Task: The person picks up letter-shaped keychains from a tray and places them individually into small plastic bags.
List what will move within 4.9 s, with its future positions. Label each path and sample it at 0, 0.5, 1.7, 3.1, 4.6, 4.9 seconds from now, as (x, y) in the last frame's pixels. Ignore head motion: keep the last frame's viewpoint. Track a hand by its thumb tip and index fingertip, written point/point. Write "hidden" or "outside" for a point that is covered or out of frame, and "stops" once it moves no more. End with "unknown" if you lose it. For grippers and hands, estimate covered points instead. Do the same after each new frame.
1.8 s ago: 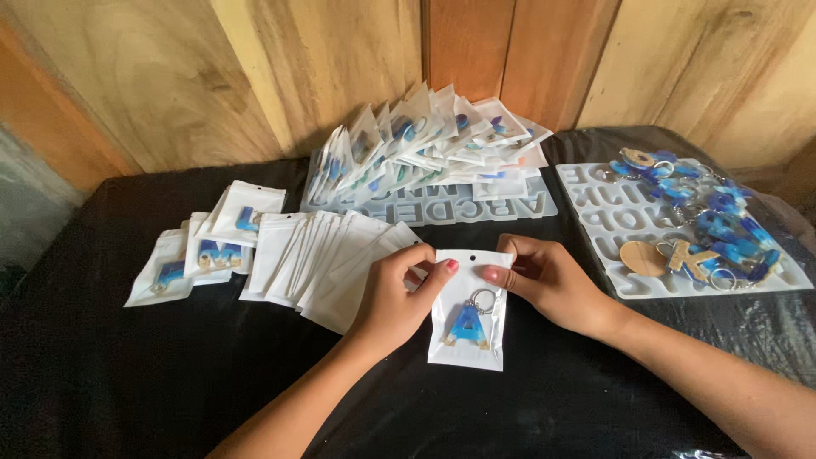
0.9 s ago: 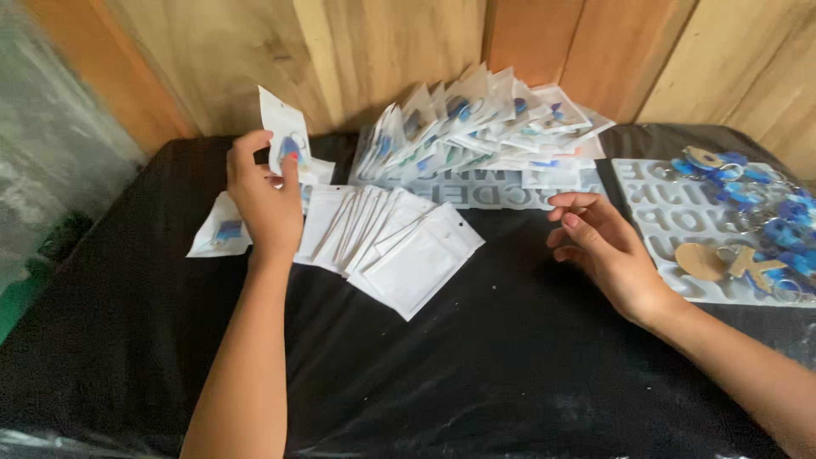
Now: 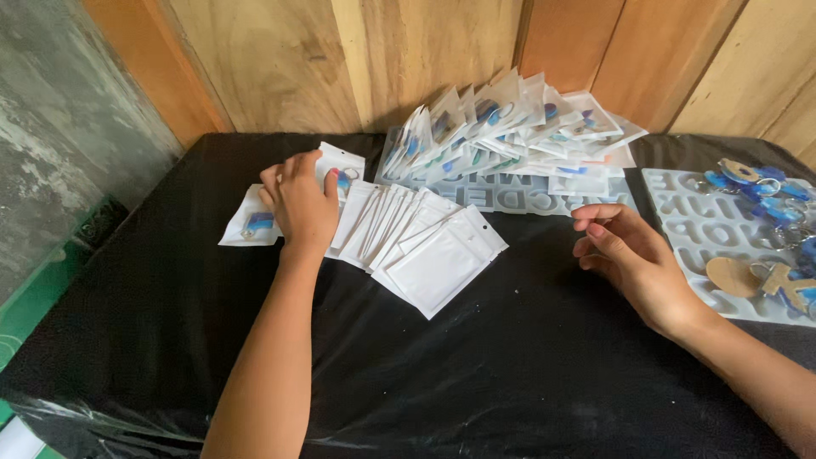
small white plastic bag: (444, 261) (474, 245) (535, 263) (551, 261) (545, 259) (543, 259)
blue letter O keychain: (739, 171) (739, 171) (739, 171) (739, 171) (727, 181) (704, 170)
left hand: (331, 174)/(321, 155) (493, 281)/(458, 227) (547, 299)/(568, 224) (558, 291)/(566, 233) (552, 282)/(551, 235) (552, 282)/(548, 232)
right hand: (593, 227)/(577, 218) (588, 234)/(576, 217) (568, 245)/(548, 236) (578, 303)/(533, 268) (716, 197)/(713, 173) (729, 159)/(706, 159)

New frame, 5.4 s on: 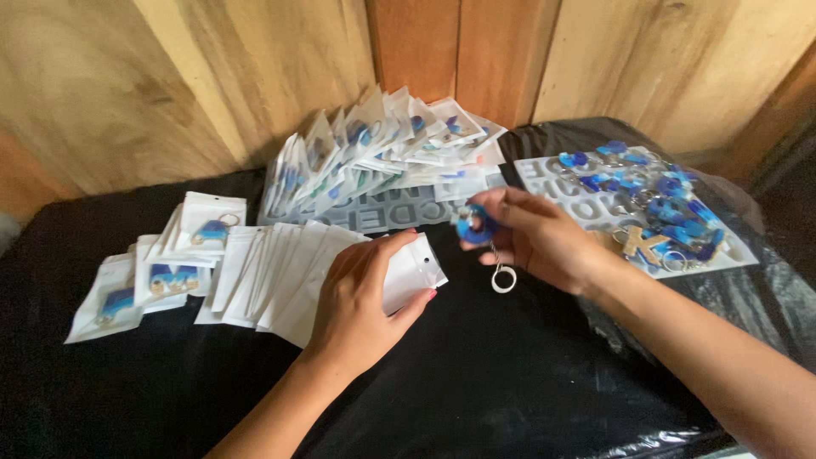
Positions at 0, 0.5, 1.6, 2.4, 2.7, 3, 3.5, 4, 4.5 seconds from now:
small white plastic bag: (399, 275) (399, 276) (403, 285) (444, 327) (444, 333) (443, 337) (440, 326) (442, 291) (437, 252)
blue letter O keychain: (476, 226) (437, 264) (388, 303) (448, 348) (449, 352) (448, 358) (445, 343) (443, 312) (428, 275)
left hand: (428, 290)/(413, 235) (433, 296)/(422, 237) (445, 298)/(410, 229) (433, 291)/(424, 263) (433, 290)/(419, 258) (432, 293)/(417, 263) (426, 282)/(400, 266) (439, 292)/(421, 265) (419, 287)/(412, 259)
right hand: (489, 203)/(471, 204) (456, 264)/(453, 245) (446, 282)/(435, 279) (440, 283)/(435, 259) (441, 290)/(437, 261) (442, 292)/(438, 262) (443, 283)/(450, 256) (448, 254)/(466, 235) (474, 218)/(483, 197)

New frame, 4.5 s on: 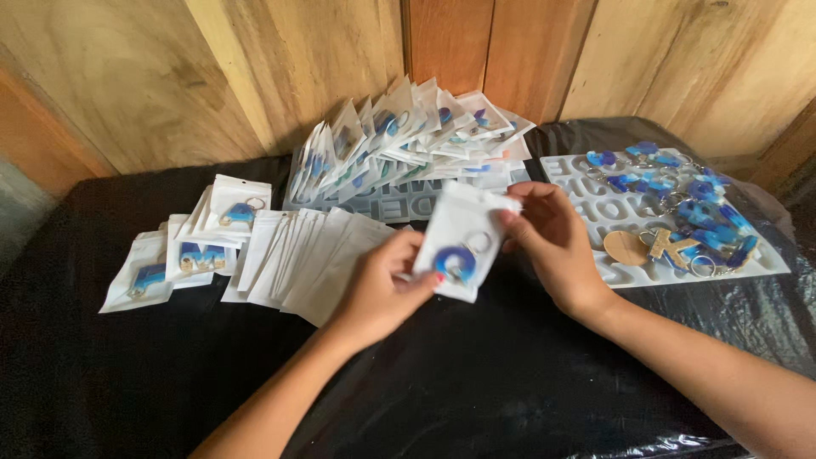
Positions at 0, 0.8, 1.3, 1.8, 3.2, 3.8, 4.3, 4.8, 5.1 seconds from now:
small white plastic bag: (464, 242) (241, 205) (252, 206) (278, 195) (250, 206) stops
blue letter O keychain: (454, 264) (242, 215) (250, 215) hidden (250, 213) stops
small white plastic bag: (344, 274) (344, 274) (344, 274) (344, 274) (411, 263) (426, 276) (431, 279) (425, 267) (421, 269)
blue letter H keychain: (657, 182) (657, 182) (657, 182) hidden (556, 174) (494, 224) (490, 234) (483, 238) (474, 243)
left hand: (441, 277)/(436, 249) (227, 212)/(213, 209) (247, 221)/(210, 213) (290, 216)/(270, 188) (435, 277)/(409, 224) (455, 306)/(438, 240) (456, 310)/(440, 235) (445, 300)/(431, 223) (447, 298)/(439, 228)
right hand: (500, 211)/(510, 191) (517, 205)/(514, 190) (514, 209)/(515, 195) (618, 188)/(628, 169) (568, 152)/(563, 139) (505, 203)/(481, 218) (498, 216)/(477, 219) (490, 226)/(473, 216) (485, 237)/(465, 221)

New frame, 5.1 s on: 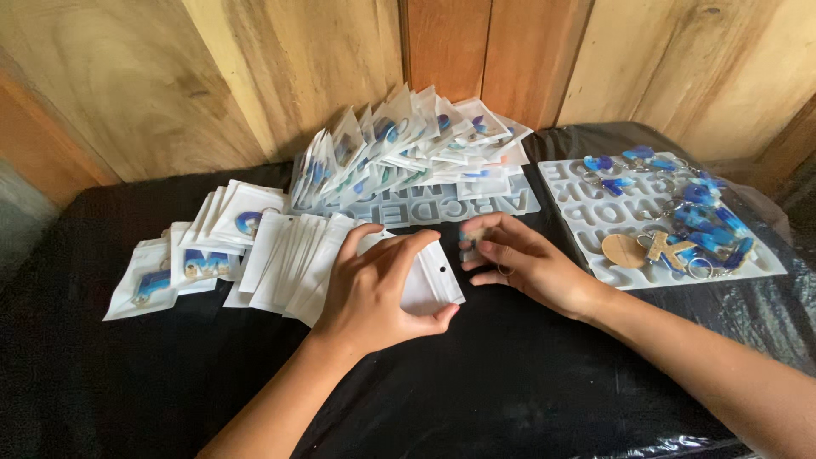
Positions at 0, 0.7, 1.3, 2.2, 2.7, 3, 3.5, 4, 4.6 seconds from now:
small white plastic bag: (418, 278) (430, 274) (437, 281) (446, 291) (440, 282) (413, 262) (418, 270) (424, 276) (417, 265)
blue letter H keychain: (472, 250) (493, 236) (488, 239) (497, 236) (486, 236) (480, 236) (462, 251) (455, 261) (434, 261)
left hand: (446, 305)/(437, 235) (464, 301)/(459, 242) (472, 305)/(459, 254) (481, 313)/(483, 269) (473, 299)/(463, 253) (451, 283)/(424, 221) (453, 291)/(438, 226) (456, 298)/(442, 232) (447, 288)/(430, 226)
right hand: (482, 244)/(463, 228) (474, 270)/(463, 271) (472, 269)/(469, 280) (464, 287)/(475, 278) (465, 268)/(456, 236) (504, 219)/(480, 216) (468, 263)/(459, 233) (462, 285)/(468, 247) (454, 295)/(452, 256)

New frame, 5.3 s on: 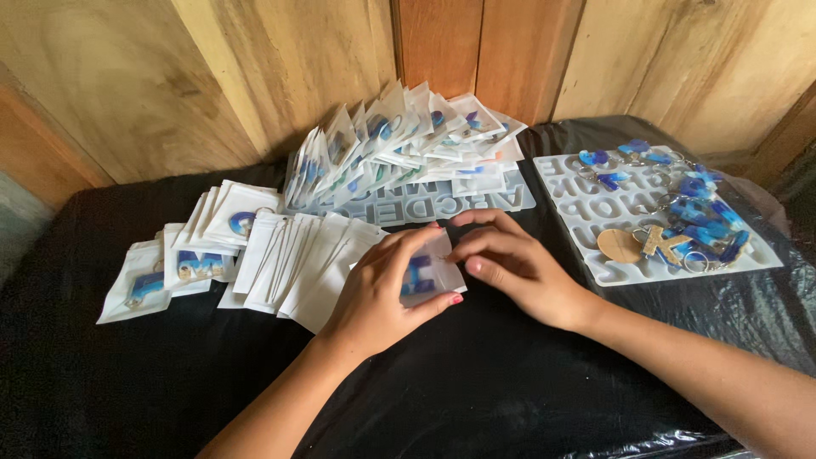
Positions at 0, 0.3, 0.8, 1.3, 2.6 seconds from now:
right hand: (470, 266)/(450, 260) (463, 268)/(447, 244) (464, 267)/(452, 249) (479, 258)/(460, 258) (481, 282)/(447, 272)

